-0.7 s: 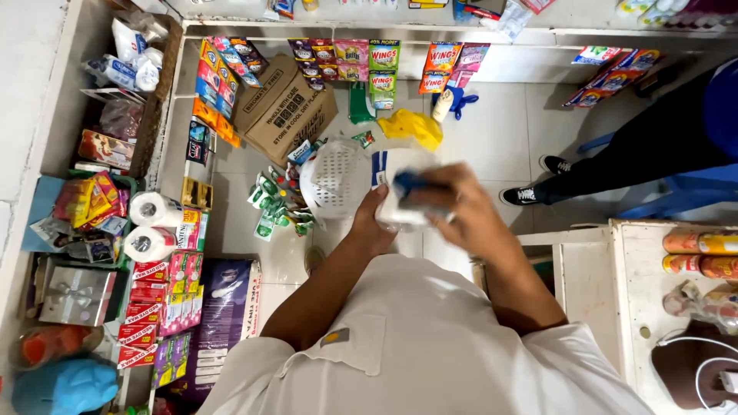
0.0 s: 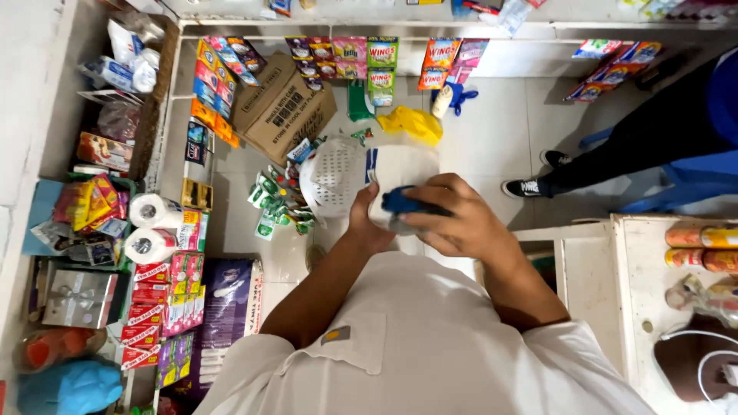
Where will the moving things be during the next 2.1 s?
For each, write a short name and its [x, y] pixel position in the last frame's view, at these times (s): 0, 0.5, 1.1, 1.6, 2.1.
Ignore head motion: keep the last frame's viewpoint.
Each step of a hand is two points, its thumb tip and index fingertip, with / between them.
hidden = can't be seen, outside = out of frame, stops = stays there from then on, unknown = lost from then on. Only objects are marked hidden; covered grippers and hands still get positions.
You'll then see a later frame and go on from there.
white plastic packet with blue label: [402, 181] [400, 179] [396, 235] [412, 214] [392, 179]
blue and grey cloth: [411, 206] [438, 161] [451, 218] [466, 184] [409, 188]
left hand: [368, 186]/[399, 181] [369, 180]/[400, 170] [381, 217]/[418, 190] [357, 242]/[403, 150] [367, 166]/[388, 148]
right hand: [420, 222]/[407, 211] [429, 193]/[429, 158] [439, 253]/[434, 203] [443, 224]/[449, 167] [400, 220]/[411, 184]

